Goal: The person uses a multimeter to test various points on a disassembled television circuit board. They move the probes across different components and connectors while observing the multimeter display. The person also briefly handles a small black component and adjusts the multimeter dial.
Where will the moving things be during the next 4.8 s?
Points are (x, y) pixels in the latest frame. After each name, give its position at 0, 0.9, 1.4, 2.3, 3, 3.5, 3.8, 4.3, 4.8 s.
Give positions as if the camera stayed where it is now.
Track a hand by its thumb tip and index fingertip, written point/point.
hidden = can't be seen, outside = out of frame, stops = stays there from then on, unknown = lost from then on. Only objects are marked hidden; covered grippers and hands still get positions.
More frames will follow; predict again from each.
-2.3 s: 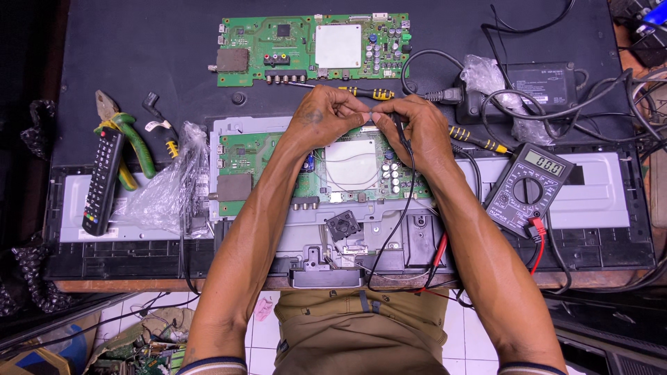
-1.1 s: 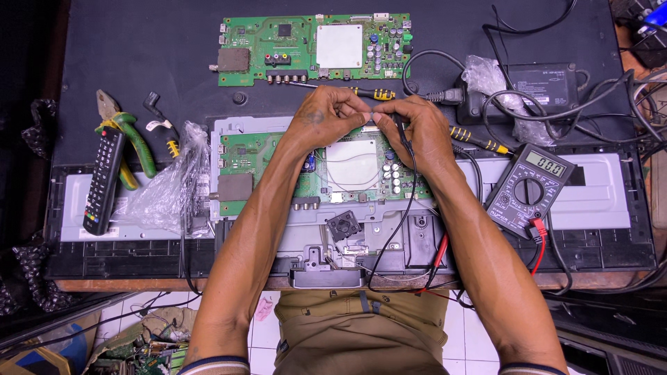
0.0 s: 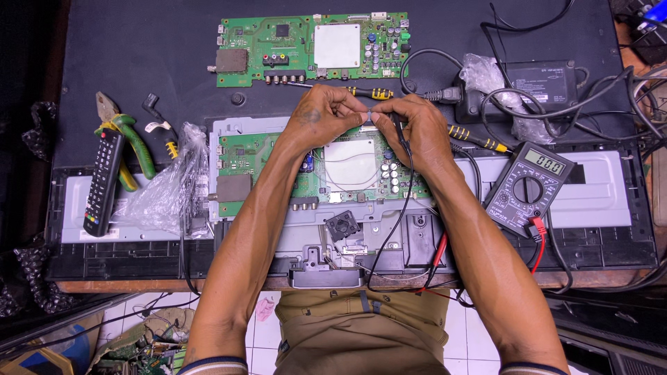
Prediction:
black multimeter probe: (400, 133) (411, 128) (430, 116) (422, 113) (420, 114) (418, 113) (419, 114) (419, 113) (404, 121)
left hand: (361, 120)/(365, 112) (363, 120)/(369, 111) (374, 116)/(375, 114) (374, 114)/(376, 113) (374, 115)/(375, 114) stops
right hand: (374, 114)/(369, 108) (389, 114)/(381, 107) (393, 111)/(387, 105) (394, 120)/(386, 118) (395, 122)/(384, 119) (396, 119)/(384, 116) (392, 122)/(386, 120) (397, 120)/(386, 116) (374, 129)/(373, 119)

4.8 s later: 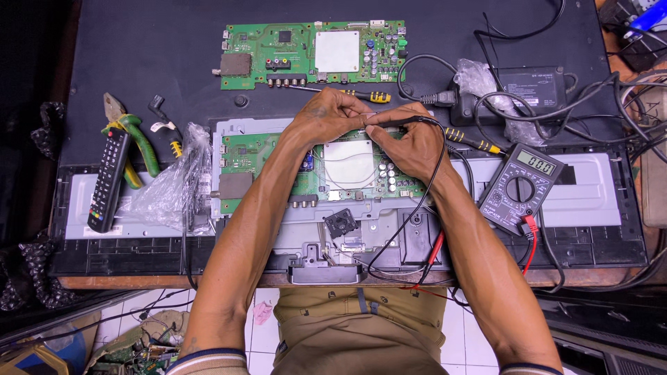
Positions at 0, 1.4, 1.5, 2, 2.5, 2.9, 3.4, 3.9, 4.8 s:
black multimeter probe: (400, 122) (413, 114) (414, 115) (414, 115) (412, 114) (412, 114) (417, 112) (400, 136) (406, 128)
right hand: (372, 129)/(371, 121) (385, 120)/(382, 117) (388, 120)/(384, 119) (391, 120)/(386, 119) (389, 120)/(384, 120) (389, 120)/(386, 120) (392, 123)/(387, 122) (377, 120)/(373, 107) (380, 116)/(380, 115)

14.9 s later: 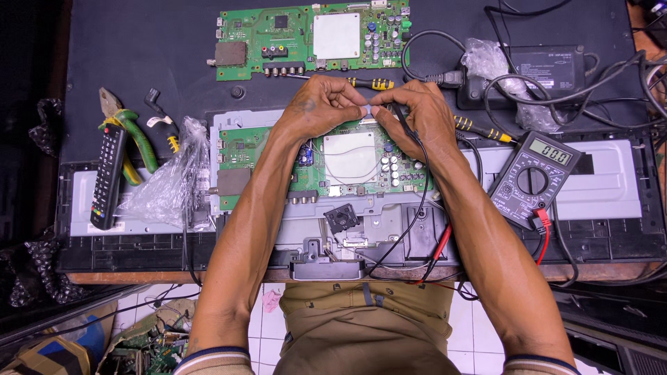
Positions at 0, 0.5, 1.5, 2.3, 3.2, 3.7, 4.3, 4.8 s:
left hand: (362, 115)/(366, 104) (362, 115)/(366, 103) (365, 127)/(365, 107) (365, 114)/(364, 108) (370, 126)/(365, 109) (370, 127)/(365, 109) (369, 126)/(365, 108) (357, 107)/(364, 107)
right hand: (379, 111)/(372, 102) (376, 112)/(373, 102) (375, 122)/(368, 104) (377, 113)/(375, 101) (375, 113)/(374, 103) (374, 114)/(372, 103) (375, 114)/(373, 102) (370, 123)/(368, 104)

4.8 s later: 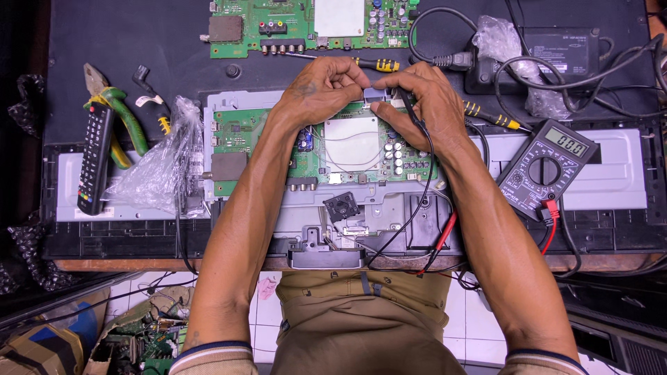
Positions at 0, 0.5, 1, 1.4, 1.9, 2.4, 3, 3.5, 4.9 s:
black multimeter probe: (412, 110) (412, 109) (413, 108) (412, 111) (410, 109) (437, 101) (429, 99) (433, 101) (390, 206)
left hand: (360, 88)/(368, 88) (370, 96)/(366, 89) (370, 98)/(368, 90) (367, 97)/(367, 89) (369, 95)/(368, 89) (376, 114)/(374, 90) (379, 111)/(381, 89) (376, 110)/(374, 77) (331, 221)/(311, 172)
right hand: (374, 105)/(373, 85) (381, 95)/(377, 84) (382, 96)/(379, 84) (371, 108)/(374, 86) (372, 107)/(375, 87) (417, 72)/(399, 59) (410, 76)/(394, 66) (414, 76)/(398, 63) (384, 209)/(367, 192)

